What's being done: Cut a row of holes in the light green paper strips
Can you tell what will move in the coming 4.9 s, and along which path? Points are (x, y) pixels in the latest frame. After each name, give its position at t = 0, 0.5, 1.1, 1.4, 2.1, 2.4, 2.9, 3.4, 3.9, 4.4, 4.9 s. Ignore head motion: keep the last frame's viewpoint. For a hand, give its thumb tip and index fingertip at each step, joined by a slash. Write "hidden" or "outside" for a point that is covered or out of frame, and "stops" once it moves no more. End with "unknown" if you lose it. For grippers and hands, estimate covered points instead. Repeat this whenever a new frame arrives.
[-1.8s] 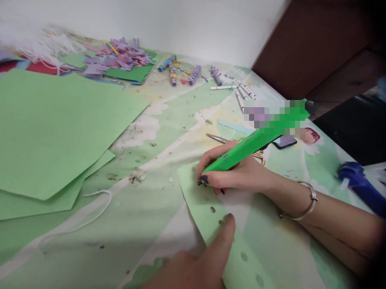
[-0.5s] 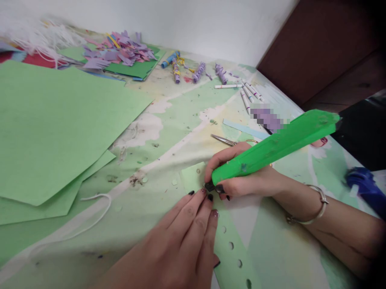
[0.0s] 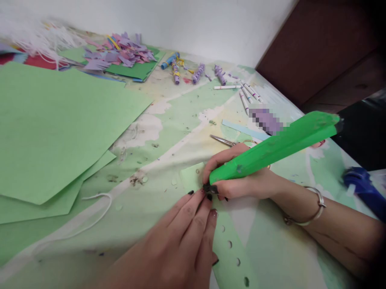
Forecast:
green utility knife: (271, 150) (269, 149) (263, 144) (264, 143) (271, 150) (274, 150) (268, 149) (269, 150) (269, 149) (263, 143) (267, 148)
light green paper strip with holes: (224, 227) (224, 228) (223, 228) (224, 228) (221, 225) (233, 209) (234, 206) (233, 205) (233, 205) (223, 198) (223, 200)
left hand: (216, 245)/(219, 215) (214, 245)/(218, 217) (214, 246)/(216, 217) (213, 245)/(216, 218) (186, 175)/(187, 167) (188, 178)/(189, 169) (188, 181)/(185, 178) (187, 181)/(185, 180) (187, 182)/(184, 181) (185, 176)/(180, 183) (187, 176)/(181, 183)
right hand: (216, 191)/(206, 188) (215, 187)/(207, 186) (211, 180)/(206, 182) (209, 179)/(206, 183) (215, 185)/(207, 185) (220, 194)/(209, 187) (217, 189)/(208, 185) (217, 189)/(208, 184) (217, 188)/(209, 184) (212, 187)/(205, 186) (219, 189)/(206, 184)

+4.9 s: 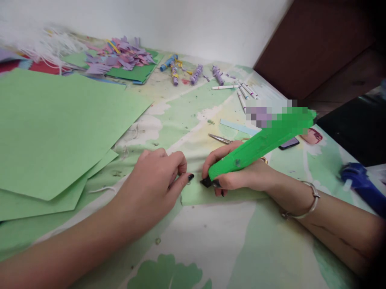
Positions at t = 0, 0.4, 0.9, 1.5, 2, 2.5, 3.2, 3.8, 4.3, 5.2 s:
green utility knife: (261, 144) (260, 145) (263, 147) (262, 147) (258, 144) (256, 140) (255, 138) (255, 140) (268, 151) (269, 150)
light green paper strip with holes: (221, 195) (221, 196) (221, 196) (221, 197) (220, 198) (218, 198) (218, 198) (209, 201) (209, 201) (207, 199)
left hand: (186, 174)/(181, 180) (185, 174)/(180, 179) (185, 174)/(181, 180) (186, 174)/(181, 180) (185, 174)/(180, 182) (186, 173)/(180, 182) (186, 173)/(179, 184) (187, 180)/(176, 194) (187, 182)/(177, 195) (186, 183)/(176, 195)
right hand: (217, 184)/(204, 181) (216, 185)/(205, 181) (214, 187)/(205, 186) (214, 184)/(206, 184) (209, 179)/(203, 182) (205, 174)/(205, 179) (205, 174)/(205, 180) (202, 181)/(206, 182) (203, 181)/(211, 184) (203, 180)/(215, 184)

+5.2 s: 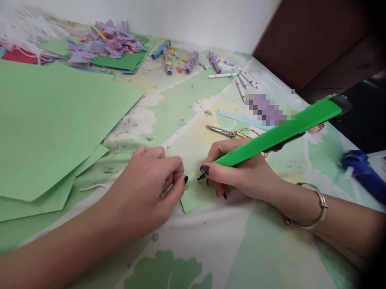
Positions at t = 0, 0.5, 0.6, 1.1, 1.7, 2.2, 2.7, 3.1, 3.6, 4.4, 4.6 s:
green utility knife: (271, 138) (308, 143) (317, 147) (265, 126) (251, 126) (252, 127) (253, 126) (253, 126) (272, 135) (265, 136) (265, 136)
light green paper strip with holes: (205, 193) (208, 179) (208, 176) (204, 178) (202, 179) (202, 179) (202, 179) (202, 180) (202, 187) (200, 159) (200, 160)
left hand: (183, 177)/(173, 190) (174, 170)/(170, 187) (168, 171)/(169, 183) (179, 177)/(171, 194) (180, 179)/(171, 195) (180, 179)/(170, 196) (179, 179)/(170, 195) (179, 178)/(169, 194) (182, 184)/(173, 204) (193, 200)/(195, 199) (192, 198)/(194, 199)
right hand: (201, 173)/(213, 177) (223, 156)/(226, 163) (234, 152)/(231, 156) (200, 165)/(206, 162) (199, 167)/(203, 163) (198, 167)/(203, 164) (199, 166)/(205, 163) (198, 165)/(206, 163) (200, 173)/(207, 172) (209, 174)/(207, 169) (209, 175)/(208, 170)

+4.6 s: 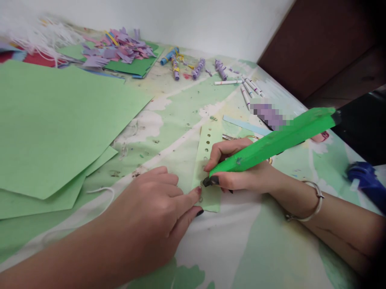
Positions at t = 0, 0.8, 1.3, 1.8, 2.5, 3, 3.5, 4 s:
green utility knife: (271, 145) (271, 147) (272, 147) (272, 147) (266, 141) (268, 140) (267, 132) (303, 148)
light green paper strip with holes: (205, 165) (205, 165) (204, 166) (204, 165) (205, 164) (205, 164) (209, 164) (213, 169)
left hand: (197, 204)/(198, 204) (197, 204)/(201, 202) (197, 206)/(199, 204) (197, 203)/(201, 202) (199, 201)/(202, 199) (199, 202)/(201, 201) (196, 199)/(198, 199) (205, 192)/(192, 182)
right hand: (214, 181)/(213, 176) (215, 182)/(214, 175) (215, 182)/(214, 176) (214, 180)/(215, 177) (207, 171)/(217, 176) (208, 170)/(219, 176) (218, 151)/(231, 158) (235, 128)/(230, 130)

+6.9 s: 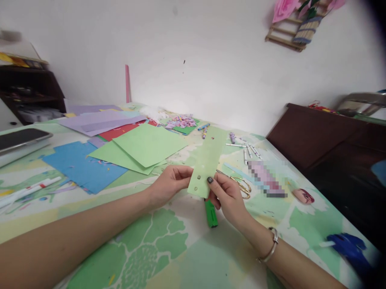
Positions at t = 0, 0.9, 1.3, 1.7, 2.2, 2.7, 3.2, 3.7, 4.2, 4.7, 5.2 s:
light green paper strip with holes: (207, 162) (205, 163) (213, 159) (214, 157) (213, 158) (212, 156) (205, 163) (218, 167) (208, 163) (206, 164) (206, 166)
gold-handled scissors: (235, 181) (235, 181) (235, 181) (235, 181) (235, 181) (229, 178) (237, 189) (250, 166) (219, 179) stops
left hand: (202, 181)/(208, 177) (200, 182)/(207, 180) (198, 179)/(199, 184) (192, 169)/(184, 175) (201, 185)/(206, 180) (199, 180)/(201, 176) (190, 170)/(194, 167) (193, 170)/(192, 161) (188, 167)/(189, 159) stops
right hand: (208, 177)/(212, 191) (208, 179)/(214, 194) (214, 174)/(217, 189) (214, 175)/(214, 190) (211, 176)/(208, 190) (228, 179)/(230, 178) (238, 192)/(233, 183) (248, 168)/(245, 163) (221, 186)/(219, 173) stops

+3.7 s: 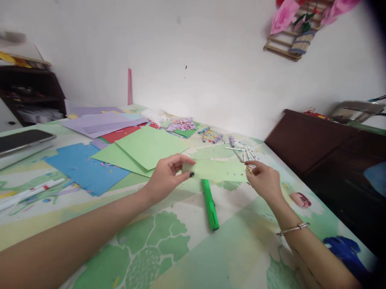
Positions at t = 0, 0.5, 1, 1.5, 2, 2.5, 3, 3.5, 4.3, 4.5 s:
light green paper strip with holes: (220, 170) (210, 167) (208, 167) (208, 170) (207, 171) (206, 173) (202, 192) stops
gold-handled scissors: (249, 169) (221, 183) (217, 184) (218, 184) (218, 184) (217, 185) (215, 189) stops
right hand: (247, 172)/(245, 166) (222, 189)/(220, 176) (221, 187)/(217, 178) (222, 187)/(219, 178) (222, 188)/(218, 178) (221, 190)/(217, 178) (222, 190)/(214, 183) stops

